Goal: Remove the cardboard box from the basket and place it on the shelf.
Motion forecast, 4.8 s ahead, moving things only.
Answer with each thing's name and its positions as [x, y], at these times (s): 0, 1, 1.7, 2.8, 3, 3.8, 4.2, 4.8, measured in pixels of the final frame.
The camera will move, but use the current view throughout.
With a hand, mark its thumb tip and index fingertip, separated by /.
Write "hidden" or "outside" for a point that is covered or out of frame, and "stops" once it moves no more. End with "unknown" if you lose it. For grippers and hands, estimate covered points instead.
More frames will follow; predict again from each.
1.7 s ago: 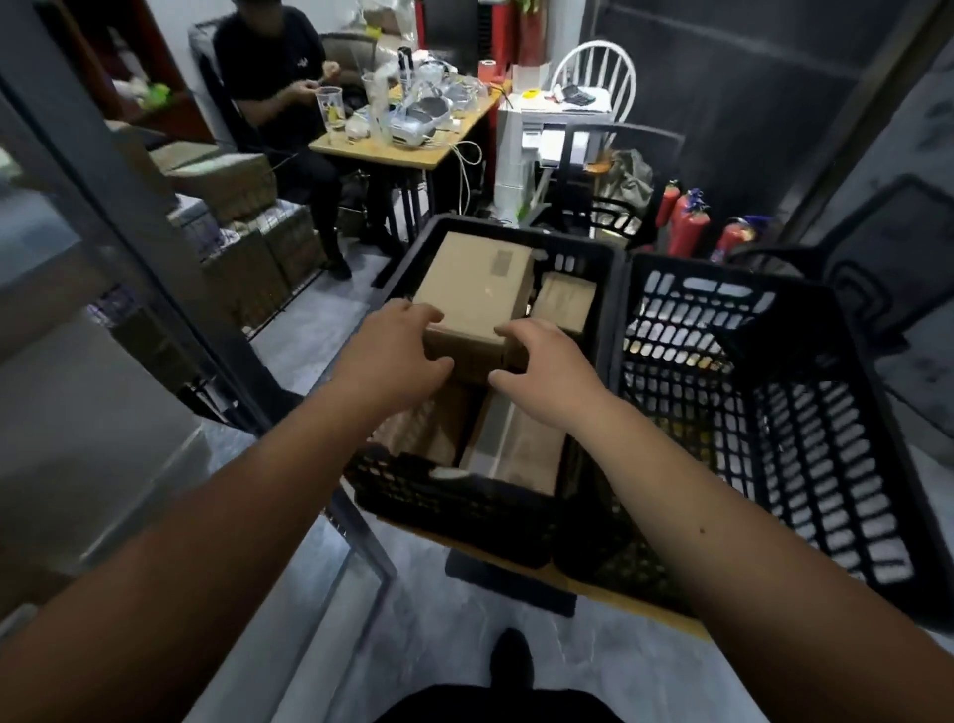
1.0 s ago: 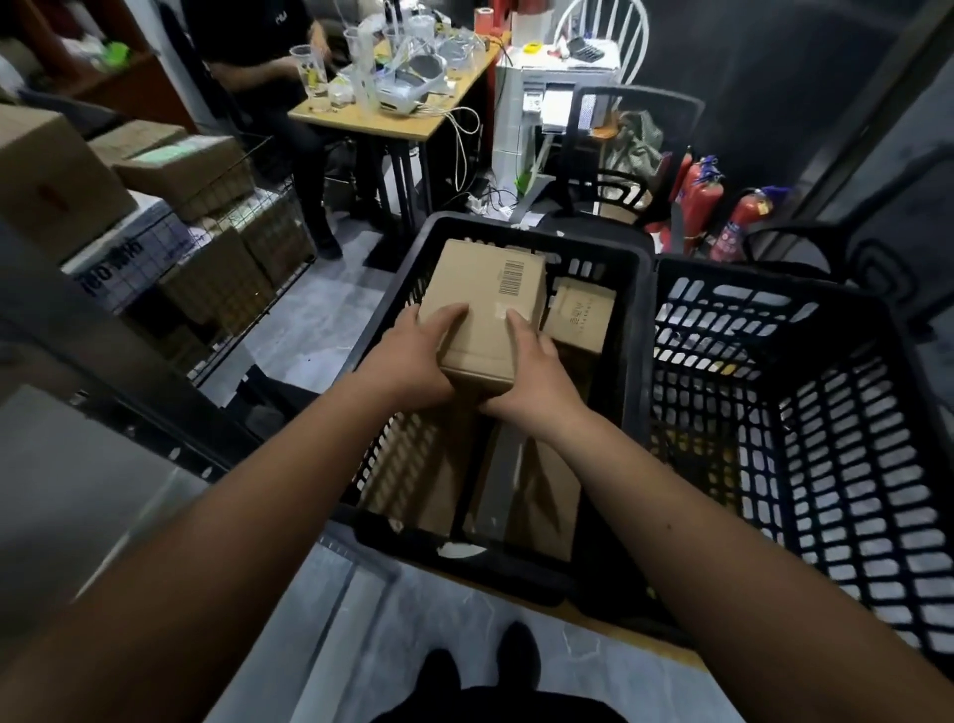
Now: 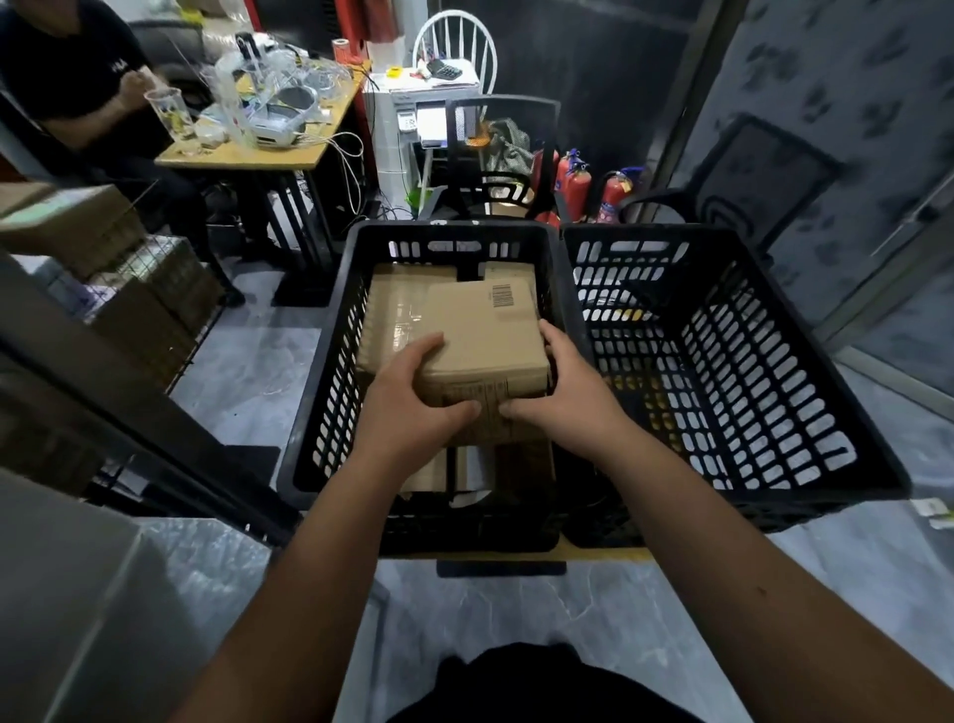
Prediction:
cardboard box with handwritten label: [480, 346] [498, 360] [490, 340] [502, 255] [517, 258] [572, 250] [558, 275] [517, 239]
left hand: [476, 404]/[443, 331] [486, 353]/[446, 318] [465, 343]/[442, 329] [510, 290]/[504, 293] [469, 285]/[465, 293] [554, 321]/[541, 314] [529, 344]/[492, 281] [509, 307]/[453, 258]
right hand: [502, 405]/[540, 314] [498, 384]/[535, 327] [515, 340]/[518, 333] [558, 290]/[575, 267] [585, 292]/[598, 270] [566, 298]/[577, 277] [590, 293]/[580, 281] [557, 305]/[571, 224]

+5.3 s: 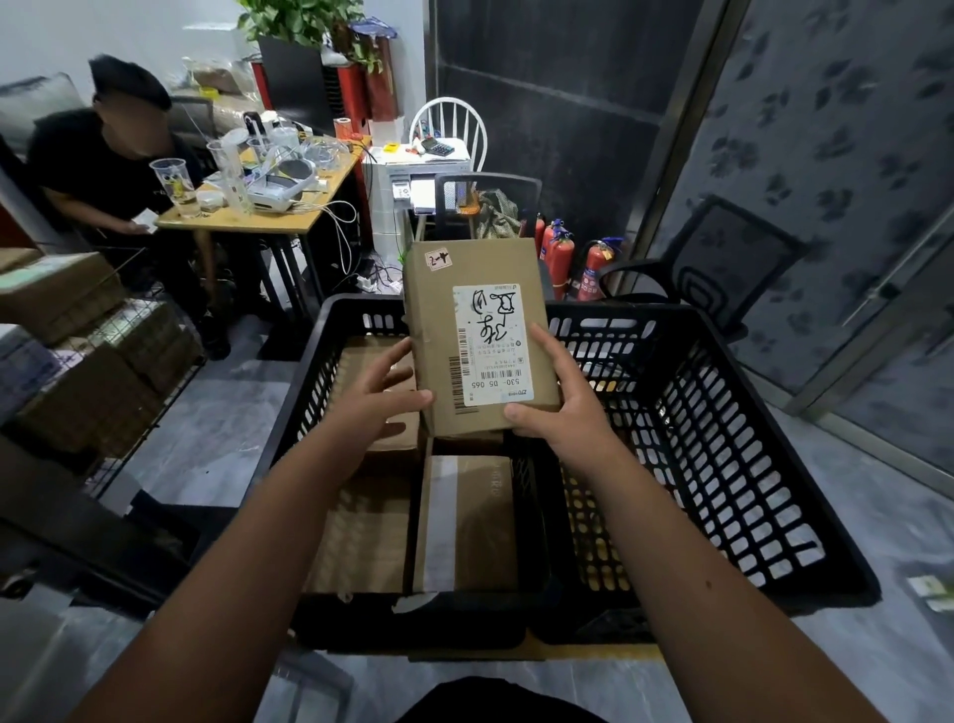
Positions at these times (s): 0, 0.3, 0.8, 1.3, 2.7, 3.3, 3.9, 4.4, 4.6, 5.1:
cardboard box with handwritten label: [481, 335] [478, 334] [455, 333] [416, 371] outside outside outside outside outside outside
left hand: [436, 396]/[417, 334] [419, 395]/[403, 330] [396, 391]/[364, 333] [356, 462]/[290, 416] outside outside outside outside outside outside
right hand: [502, 412]/[528, 327] [501, 411]/[527, 328] [482, 413]/[508, 329] [459, 431]/[450, 348] outside outside/[184, 662] [186, 709]/[160, 682] [158, 722]/[131, 701] outside/[119, 691] [160, 701]/[138, 666]

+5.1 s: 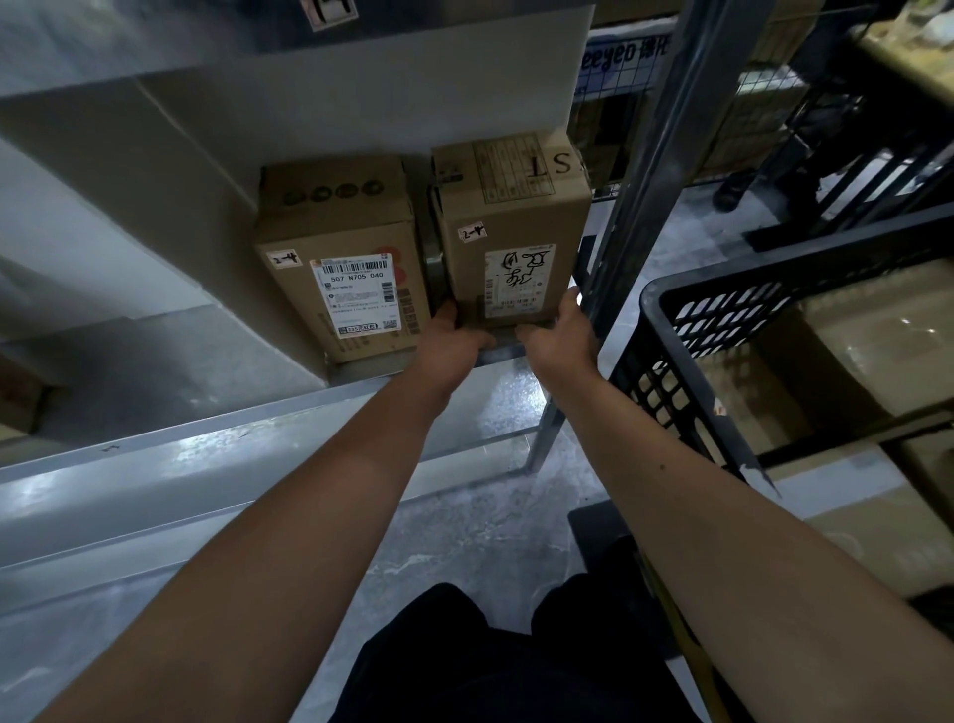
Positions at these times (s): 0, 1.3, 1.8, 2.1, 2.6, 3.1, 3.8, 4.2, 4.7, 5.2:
cardboard box with handwritten label: [510, 231] [524, 256] stops
taped cardboard box with small label: [887, 340] [887, 340] [887, 340] [887, 340] [884, 343] [900, 344] outside outside outside outside
left hand: [486, 345]/[475, 304] [691, 364]/[723, 300] [885, 378]/[926, 324] [868, 362]/[897, 326] [863, 357]/[889, 311] [931, 362]/[929, 275] outside outside outside outside
right hand: [540, 320]/[550, 292] [748, 395]/[776, 345] [928, 434]/outside [898, 406]/outside [865, 398]/outside [951, 393]/outside outside outside outside outside

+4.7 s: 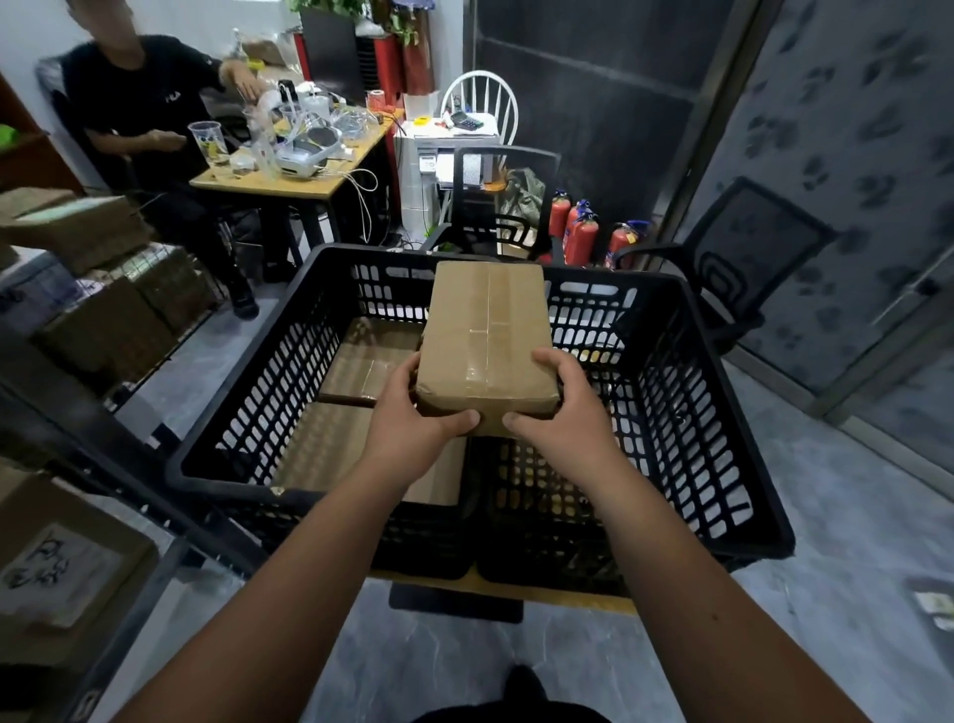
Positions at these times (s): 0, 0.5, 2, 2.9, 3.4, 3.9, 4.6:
taped cardboard box with small label: [487, 340] [492, 306] [491, 308] [479, 287] [498, 308] [441, 310] [378, 328]
left hand: [481, 422]/[430, 353] [476, 334]/[435, 300] [466, 321]/[440, 317] [447, 316]/[399, 317] [443, 331]/[391, 335] [426, 339]/[395, 318] [335, 432]/[302, 347]
right hand: [507, 417]/[533, 351] [522, 339]/[550, 304] [526, 338]/[531, 315] [542, 310]/[556, 311] [526, 311]/[521, 315] [491, 338]/[512, 287] [420, 398]/[424, 312]

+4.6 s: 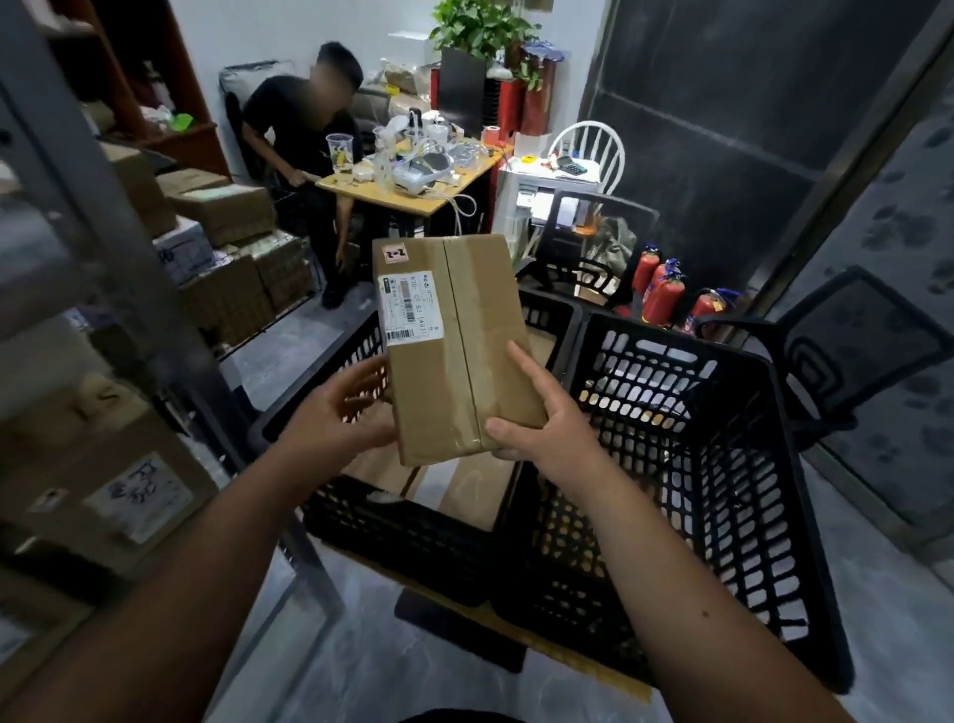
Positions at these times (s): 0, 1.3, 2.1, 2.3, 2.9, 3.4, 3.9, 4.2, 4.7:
taped cardboard box with small label: [458, 347] outside hidden hidden hidden hidden hidden hidden hidden
left hand: [401, 434]/[392, 351] outside unknown
right hand: [485, 423]/[506, 344] outside outside unknown

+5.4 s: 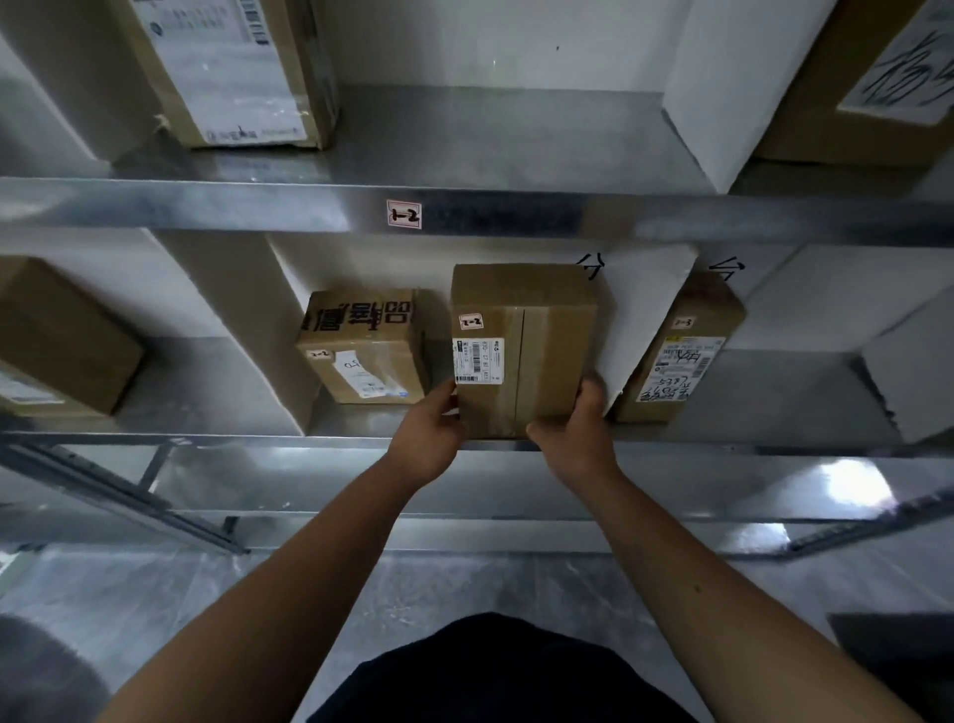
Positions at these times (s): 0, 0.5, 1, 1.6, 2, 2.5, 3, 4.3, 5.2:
taped cardboard box with small label: [522, 350] [518, 330] [523, 325] [519, 324] [519, 324] [519, 324] hidden hidden hidden
left hand: [468, 427]/[473, 377] [476, 414]/[469, 347] [491, 402]/[476, 340] [474, 449]/[472, 398] [532, 481]/[534, 429] [812, 626]/[806, 531] outside outside outside
right hand: [528, 423]/[570, 375] [510, 404]/[569, 357] [512, 400]/[574, 349] [520, 443]/[537, 398] [553, 481]/[578, 437] [808, 642]/[830, 571] outside outside outside

